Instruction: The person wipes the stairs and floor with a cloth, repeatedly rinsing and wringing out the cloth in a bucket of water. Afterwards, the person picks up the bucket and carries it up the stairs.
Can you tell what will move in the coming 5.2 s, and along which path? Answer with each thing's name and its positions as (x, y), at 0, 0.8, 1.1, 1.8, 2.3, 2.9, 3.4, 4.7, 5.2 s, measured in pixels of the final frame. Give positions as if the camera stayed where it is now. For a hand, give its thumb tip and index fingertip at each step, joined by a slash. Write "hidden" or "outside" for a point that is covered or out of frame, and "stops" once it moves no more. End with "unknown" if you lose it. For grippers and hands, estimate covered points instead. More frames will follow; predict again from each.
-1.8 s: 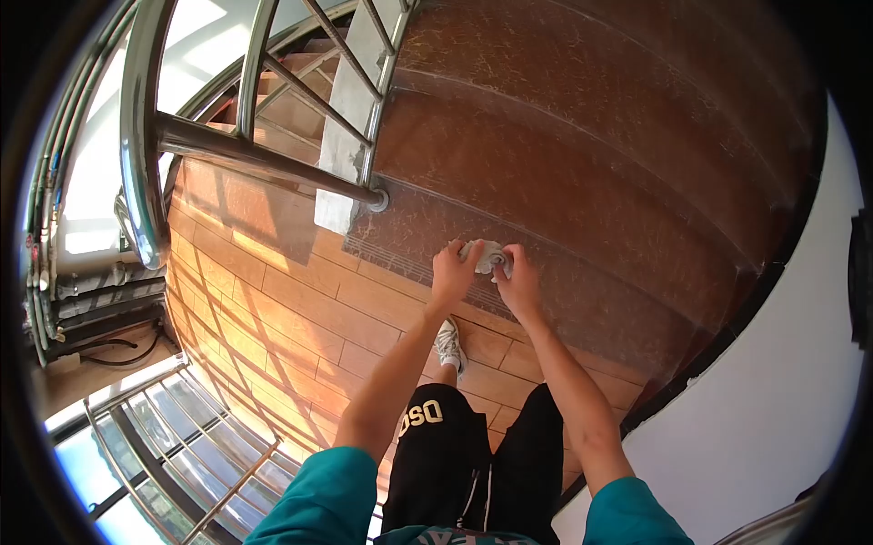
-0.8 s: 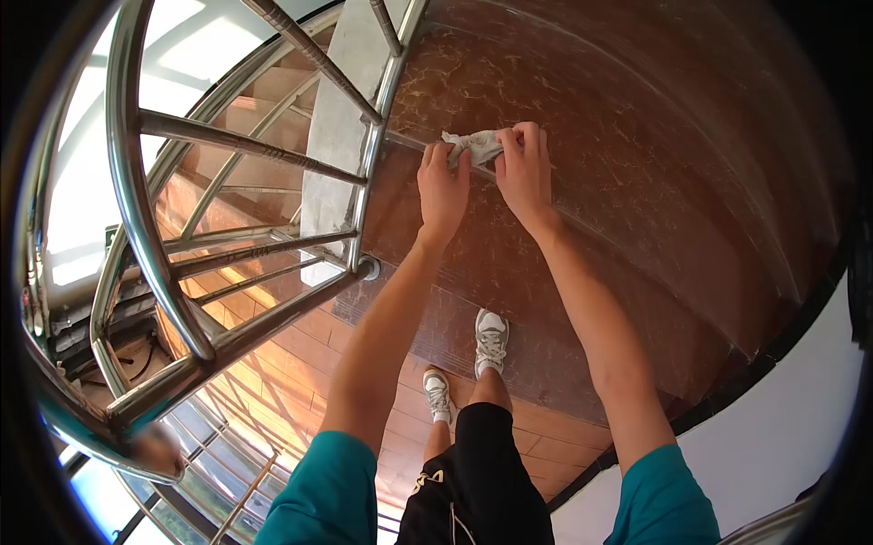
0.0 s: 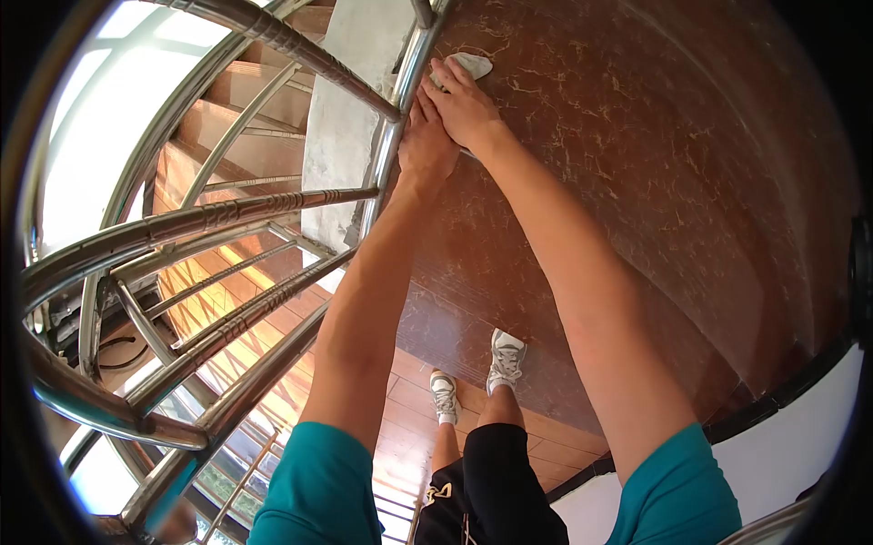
light grey cloth: (457, 71) (487, 237) (450, 244) (429, 174) (426, 163) (457, 197) (498, 197) (518, 215) (512, 180)
left hand: (455, 122)/(418, 87) (475, 261)/(478, 247) (440, 267)/(446, 246) (424, 201)/(418, 178) (417, 182)/(409, 162) (466, 222)/(463, 201) (483, 214)/(489, 193) (505, 227)/(500, 213) (503, 171)/(495, 163)
right hand: (438, 99)/(423, 76) (498, 252)/(490, 239) (461, 258)/(455, 244) (433, 200)/(425, 176) (428, 187)/(415, 165) (473, 223)/(469, 205) (521, 222)/(505, 200) (535, 232)/(548, 218) (525, 190)/(521, 191)

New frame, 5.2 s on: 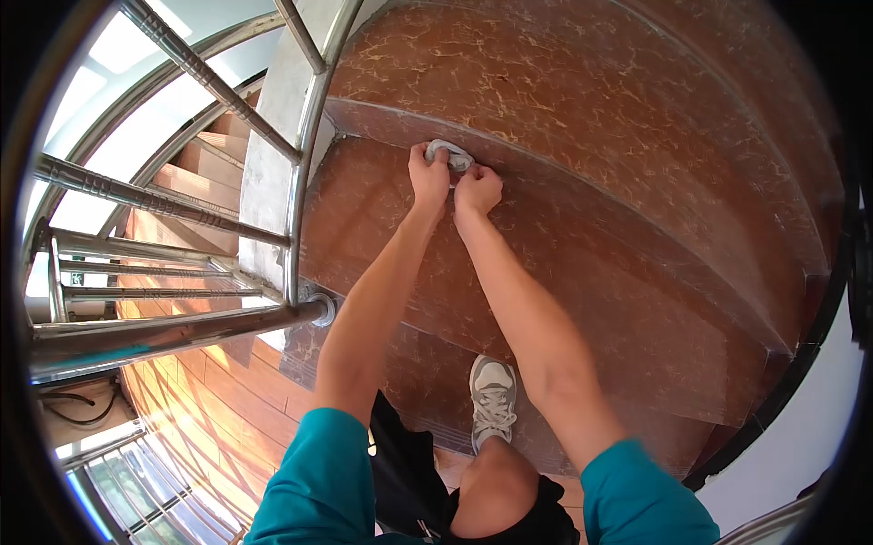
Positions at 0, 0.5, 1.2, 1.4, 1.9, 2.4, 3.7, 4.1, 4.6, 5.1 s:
light grey cloth: (452, 155) (465, 169) (522, 171) (532, 195) (548, 204) (545, 208) outside hidden hidden outside
left hand: (440, 145)/(432, 143) (472, 166)/(465, 163) (538, 174)/(528, 168) (542, 196)/(532, 190) (559, 202)/(549, 195) (554, 212)/(541, 205) unknown
right hand: (468, 162)/(464, 167) (501, 175)/(495, 172) (558, 190)/(550, 184) (564, 207)/(559, 201) (582, 214)/(578, 208) (579, 217)/(575, 212) unknown

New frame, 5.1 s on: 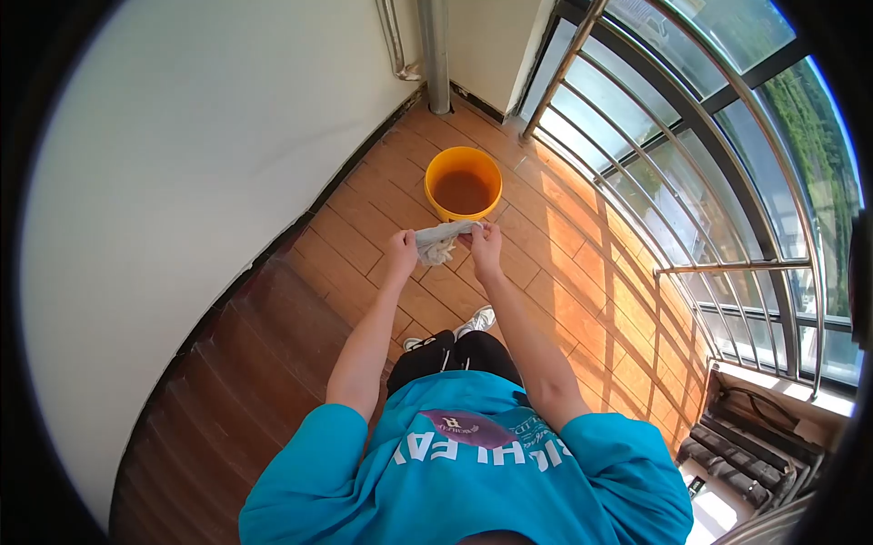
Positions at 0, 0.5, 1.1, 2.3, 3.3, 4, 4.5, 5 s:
light grey cloth: (439, 238) (459, 192) (471, 159) (464, 196) hidden (462, 175) stops
left hand: (411, 229)/(414, 237) (434, 177)/(438, 188) (440, 157)/(439, 162) (449, 205)/(451, 192) (450, 201)/(449, 198) (458, 163)/(462, 169) (466, 158)/(467, 163) (464, 157)/(466, 166)
right hand: (473, 224)/(475, 225) (499, 186)/(498, 188) (476, 179)/(477, 180) (462, 205)/(467, 193) (454, 214)/(456, 209) (467, 167)/(471, 167) (470, 157)/(468, 167) (469, 157)/(467, 167)

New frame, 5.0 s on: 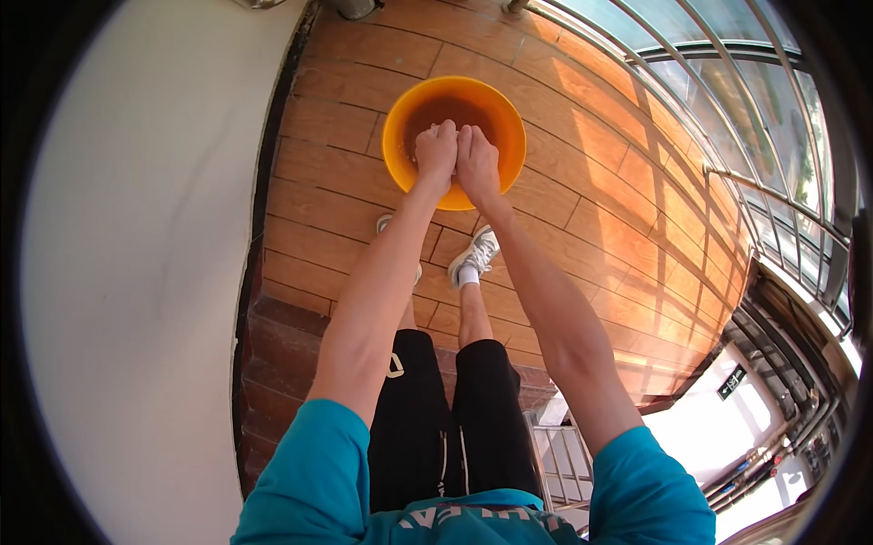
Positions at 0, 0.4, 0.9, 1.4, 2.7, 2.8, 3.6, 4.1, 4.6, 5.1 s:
light grey cloth: (451, 152) (450, 153) (428, 146) hidden (445, 143) (448, 147) (484, 215) (518, 188) (550, 214) (501, 200)
left hand: (449, 118)/(457, 132) (427, 130)/(432, 135) (436, 178)/(435, 171) (434, 177)/(435, 174) (431, 128)/(447, 134) (436, 126)/(452, 133) (472, 132)/(493, 179) (517, 80)/(521, 145) (599, 109)/(610, 200) (399, 159)/(374, 150)
right hand: (463, 126)/(463, 140) (478, 144)/(483, 138) (460, 175)/(459, 170) (451, 157)/(452, 146) (453, 157)/(458, 142) (459, 161)/(466, 143) (531, 286)/(545, 278) (599, 321)/(607, 303) (644, 262)/(632, 239) (663, 267)/(646, 242)

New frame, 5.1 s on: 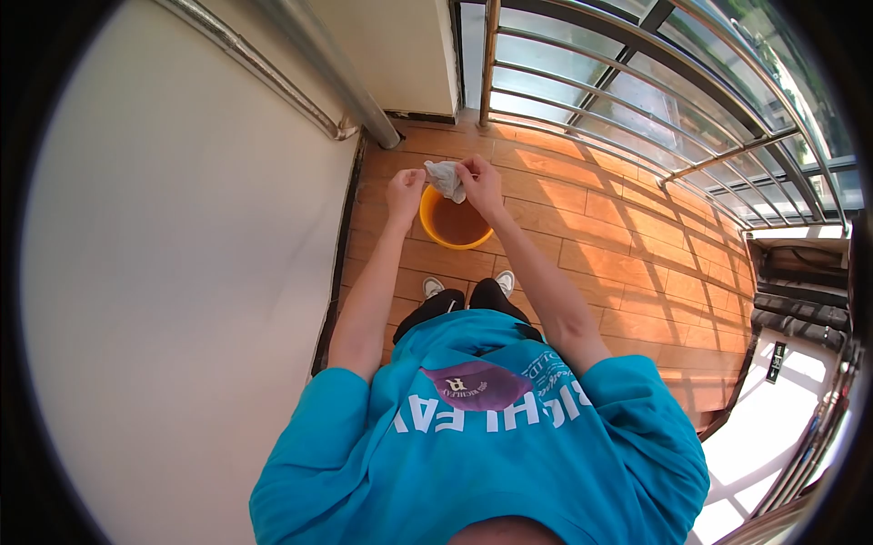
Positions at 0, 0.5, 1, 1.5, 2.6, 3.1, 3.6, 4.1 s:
light grey cloth: (445, 178) (440, 190) (405, 242) (430, 376) (524, 440) (525, 437) (518, 434) (523, 428)
left hand: (422, 169)/(417, 174) (435, 189)/(440, 187) (380, 265)/(390, 254) (419, 394)/(418, 379) (518, 450)/(518, 441) (528, 437)/(528, 434) (517, 448)/(518, 448) (531, 451)/(523, 446)
right hand: (458, 164)/(461, 166) (448, 186)/(452, 179) (430, 219)/(430, 216) (446, 361)/(436, 356) (526, 437)/(519, 432) (506, 443)/(503, 436) (503, 448)/(500, 441) (491, 425)/(492, 417)

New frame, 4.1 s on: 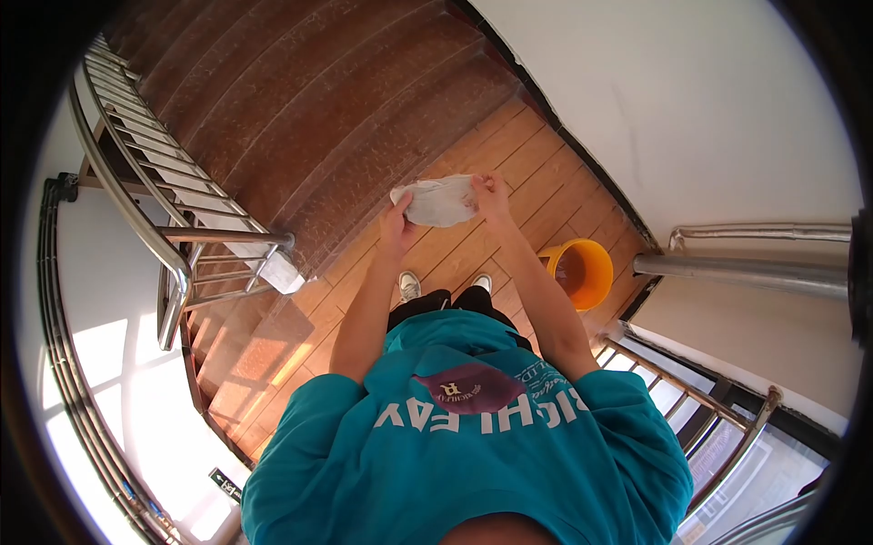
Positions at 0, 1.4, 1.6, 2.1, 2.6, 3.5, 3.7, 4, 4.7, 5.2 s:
light grey cloth: (439, 200) (455, 197) (444, 210) (438, 223) (434, 224) (360, 311) (355, 303) (345, 278) (333, 234) (317, 220)
left hand: (407, 192)/(411, 188) (444, 201)/(439, 203) (440, 196)/(433, 194) (423, 202)/(420, 203) (412, 219)/(408, 216) (349, 320)/(347, 317) (345, 311)/(343, 307) (344, 291)/(342, 290) (323, 238)/(318, 237) (321, 228)/(311, 224)
right hand: (473, 175)/(478, 181) (480, 172)/(483, 171) (468, 192)/(476, 191) (450, 207)/(450, 204) (455, 206)/(461, 197) (363, 287)/(371, 284) (359, 280)/(365, 276) (351, 260)/(355, 258) (334, 219)/(337, 216) (325, 226)/(316, 219)

